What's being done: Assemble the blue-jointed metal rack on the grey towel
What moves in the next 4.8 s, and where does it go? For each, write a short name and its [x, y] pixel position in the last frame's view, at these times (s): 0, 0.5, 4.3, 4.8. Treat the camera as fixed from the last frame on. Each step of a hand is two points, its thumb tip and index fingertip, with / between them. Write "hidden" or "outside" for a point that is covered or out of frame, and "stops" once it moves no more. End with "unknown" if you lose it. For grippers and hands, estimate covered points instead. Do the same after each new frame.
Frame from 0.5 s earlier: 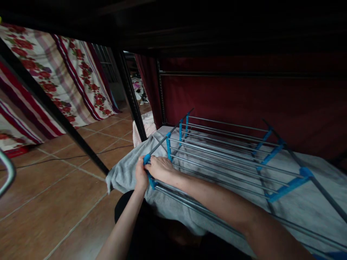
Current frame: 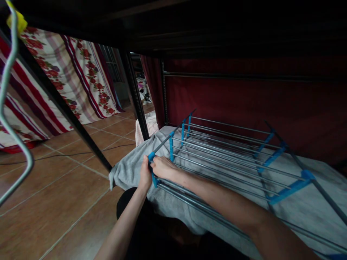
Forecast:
metal rack with blue joints: [221, 172] [222, 172] [213, 160] [214, 160]
right hand: [152, 165]/[152, 166] [151, 168]/[157, 164] [196, 204]/[194, 202] [196, 203]/[193, 200]

